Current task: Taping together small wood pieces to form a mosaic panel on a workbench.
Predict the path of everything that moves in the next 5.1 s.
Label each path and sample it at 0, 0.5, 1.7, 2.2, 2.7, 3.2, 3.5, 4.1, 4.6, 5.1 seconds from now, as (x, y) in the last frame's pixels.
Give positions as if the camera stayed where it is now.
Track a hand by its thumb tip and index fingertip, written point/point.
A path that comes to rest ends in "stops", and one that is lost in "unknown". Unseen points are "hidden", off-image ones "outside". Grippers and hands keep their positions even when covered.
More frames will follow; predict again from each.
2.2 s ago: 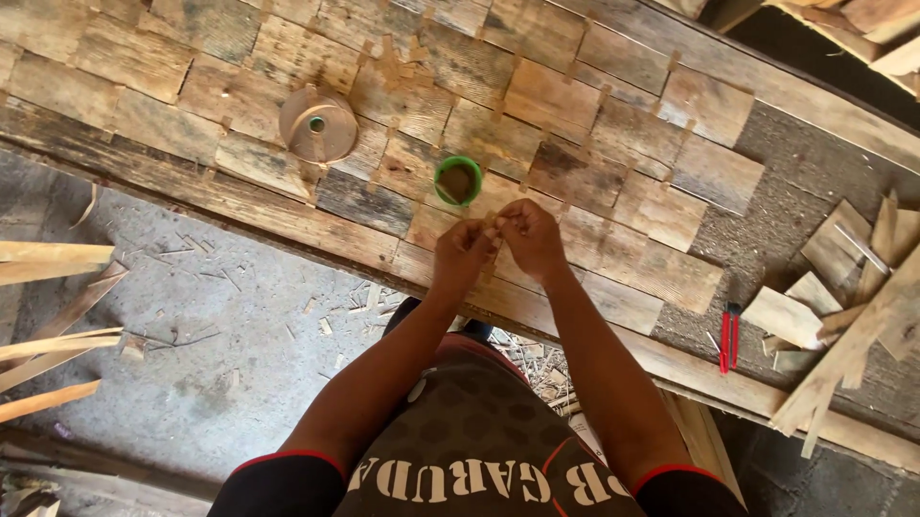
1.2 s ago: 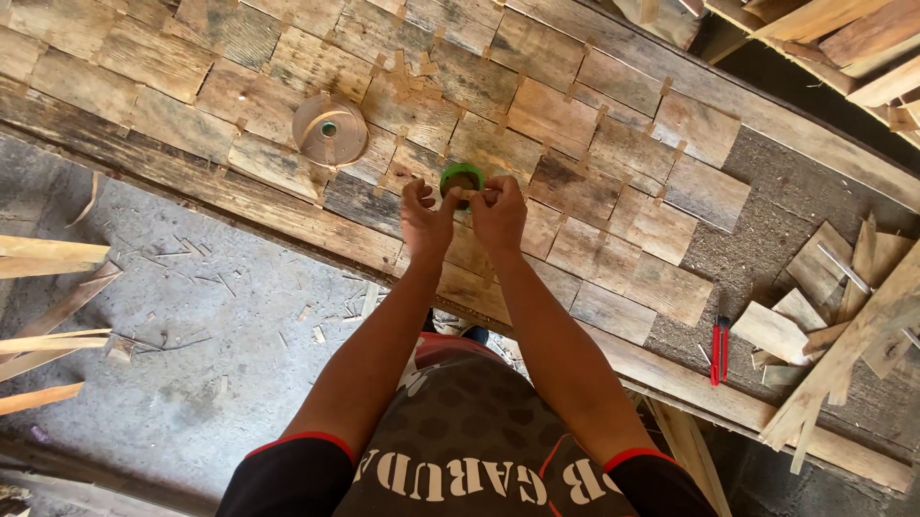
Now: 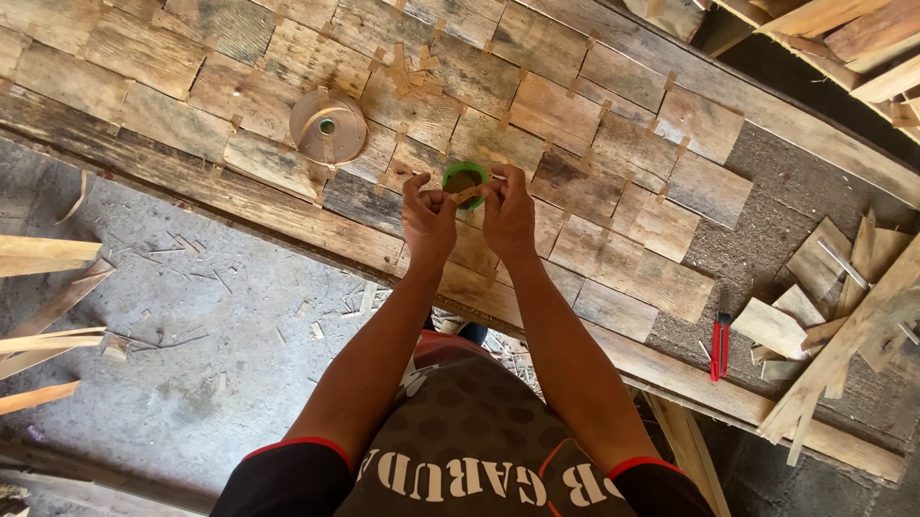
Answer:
short brown paper tape strip: (467, 194) (453, 200) (517, 236) (509, 240) (507, 239) (509, 238) (508, 235) (510, 236) (511, 240) (505, 246)
left hand: (454, 197)/(428, 177) (449, 195)/(423, 185) (492, 270)/(491, 266) (491, 289)/(498, 268) (497, 286)/(507, 255) (498, 282)/(507, 251) (502, 284)/(507, 251) (508, 290)/(507, 253) (512, 297)/(508, 250) (493, 285)/(500, 250)
right hand: (485, 187)/(496, 170) (460, 189)/(489, 172) (519, 230)/(524, 230) (510, 232)/(515, 233) (508, 231)/(513, 232) (508, 229)/(517, 228) (512, 221)/(522, 221) (507, 227)/(525, 224) (507, 227)/(525, 223) (510, 239)/(526, 223)

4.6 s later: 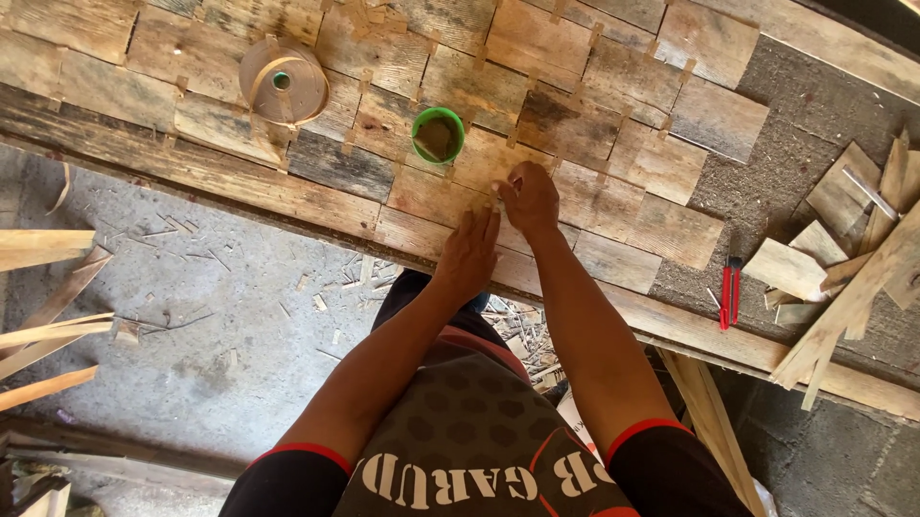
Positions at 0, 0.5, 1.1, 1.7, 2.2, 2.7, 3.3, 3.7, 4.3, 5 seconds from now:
short brown paper tape strip: hidden hidden hidden hidden (431, 54) (462, 126) (476, 152) (465, 149) (445, 155) (432, 159)
left hand: (502, 259)/(495, 210) (481, 248)/(485, 210) (478, 256)/(480, 223) (414, 253)/(405, 244) (409, 230)/(402, 212) (418, 141)/(423, 147) (456, 146)/(422, 143) (440, 143)/(412, 133) (436, 154)/(409, 135) (422, 163)/(394, 151)
right hand: (494, 184)/(513, 178) (498, 197)/(514, 179) (517, 151)/(525, 149) (452, 78)/(421, 36) (445, 59)/(443, 54) (476, 130)/(477, 128) (463, 153)/(481, 141) (481, 147)/(501, 130) (476, 146)/(492, 124) (470, 140)/(482, 135)

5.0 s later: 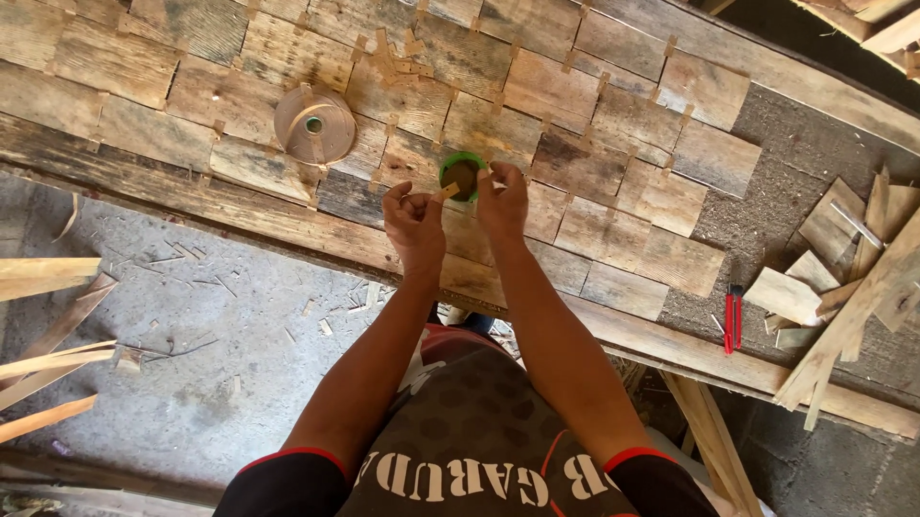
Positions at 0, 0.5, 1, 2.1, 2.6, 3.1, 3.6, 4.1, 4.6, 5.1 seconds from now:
short brown paper tape strip: (447, 191) (509, 214) (553, 237) (550, 229) (549, 231) (549, 230) (549, 230) (550, 236) (549, 240) hidden
left hand: (437, 195)/(410, 183) (498, 216)/(476, 199) (542, 294)/(540, 267) (543, 280)/(548, 251) (549, 288)/(549, 251) (547, 291)/(548, 254) (546, 291)/(548, 254) (548, 292)/(548, 255) (538, 295)/(543, 264) (467, 311)/(471, 298)
right hand: (480, 173)/(491, 168) (526, 204)/(525, 206) (558, 231)/(560, 230) (559, 219)/(561, 214) (547, 229)/(559, 224) (549, 227)/(560, 224) (550, 223)/(564, 218) (548, 230)/(566, 224) (550, 240)/(567, 224) (554, 197)/(559, 193)

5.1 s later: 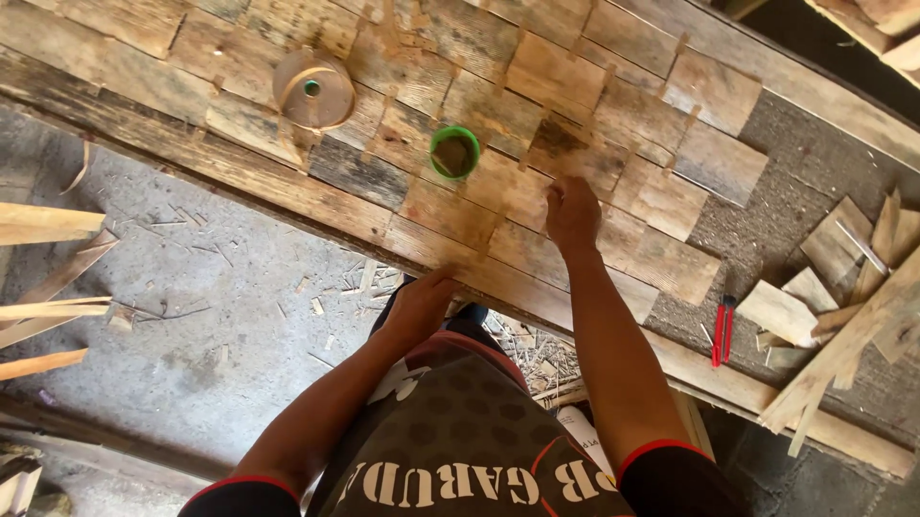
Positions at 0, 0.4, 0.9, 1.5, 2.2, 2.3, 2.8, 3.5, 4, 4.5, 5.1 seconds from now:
short brown paper tape strip: hidden hidden hidden (487, 123) (492, 177) (493, 179) (484, 173) (467, 175) (463, 176) (488, 217) (592, 271)
left hand: (450, 297)/(456, 285) (434, 285)/(427, 280) (411, 274)/(406, 270) (425, 197)/(425, 187) (475, 175)/(446, 167) (475, 172)/(446, 166) (468, 168)/(439, 153) (460, 173)/(446, 148) (455, 172)/(439, 159) (485, 216)/(468, 198) (553, 301)/(552, 289)
right hand: (548, 191)/(554, 187) (462, 102)/(457, 78) (433, 101)/(408, 68) (487, 122)/(488, 118) (482, 178)/(494, 168) (480, 178)/(496, 169) (501, 178)/(521, 167) (487, 185)/(503, 160) (480, 221)/(478, 169) (502, 218)/(500, 217) (601, 268)/(601, 267)

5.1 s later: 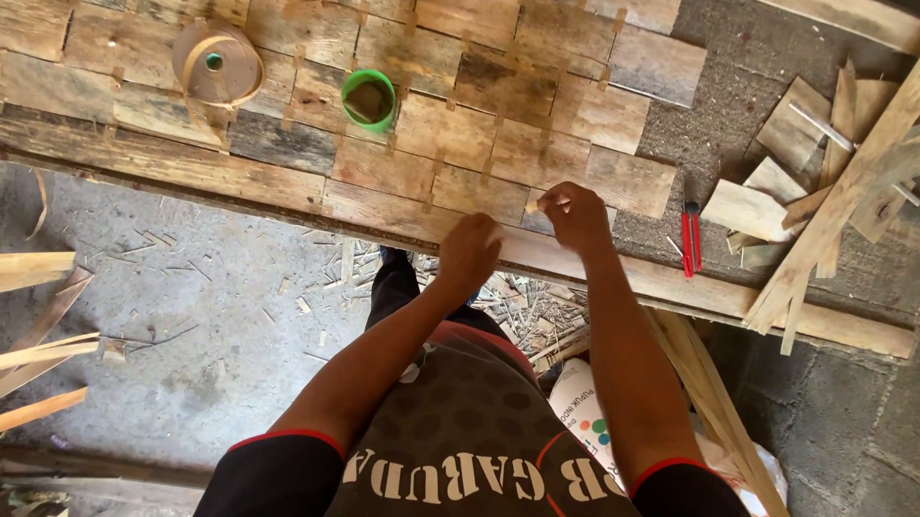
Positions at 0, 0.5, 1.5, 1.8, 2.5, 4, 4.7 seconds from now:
short brown paper tape strip: (536, 205) (522, 223) (520, 224) (518, 224) (516, 227) hidden hidden
left hand: (499, 243)/(496, 231) (511, 279)/(510, 246) (512, 281)/(515, 244) (513, 281)/(514, 244) (513, 280)/(514, 242) (368, 218)/(361, 217) (352, 207)/(348, 208)
right hand: (544, 200)/(544, 200) (522, 228)/(528, 226) (527, 216)/(534, 212) (522, 219)/(530, 214) (514, 221)/(533, 216) (374, 53)/(356, 22) (361, 52)/(354, 43)

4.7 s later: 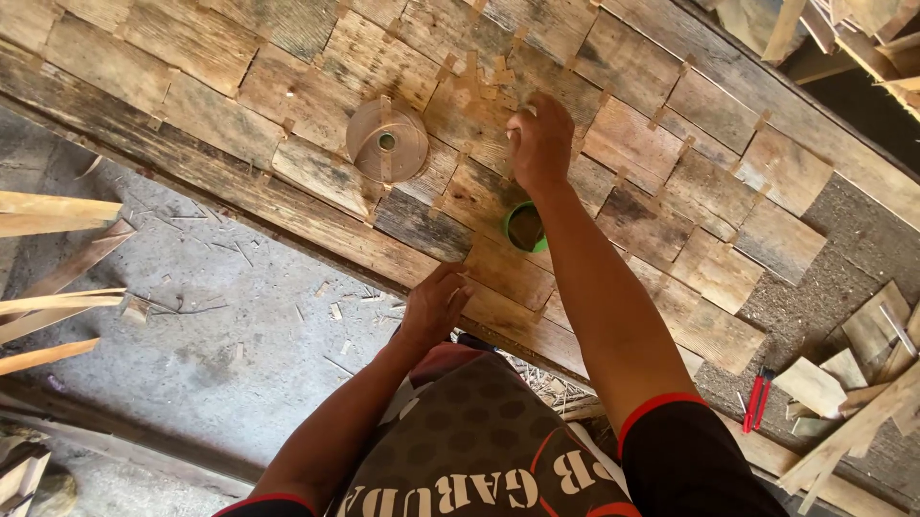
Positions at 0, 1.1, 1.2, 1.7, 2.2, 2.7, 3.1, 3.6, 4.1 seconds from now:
short brown paper tape strip: hidden (521, 154) (520, 166) (526, 209) (517, 220) (521, 224) (525, 223) (516, 216) (498, 217)
left hand: (470, 289)/(464, 285) (475, 208)/(475, 204) (481, 193)/(486, 187) (509, 199)/(511, 197) (511, 214)/(492, 199) (510, 208)/(477, 193) (516, 219)/(497, 193) (505, 215)/(480, 194) (493, 221)/(474, 204)
right hand: (514, 133)/(511, 125) (524, 153)/(523, 147) (526, 166)/(527, 163) (533, 224)/(540, 206) (521, 220)/(540, 211) (528, 229)/(548, 224) (537, 226)/(555, 215) (543, 222)/(561, 203) (512, 203)/(535, 200)

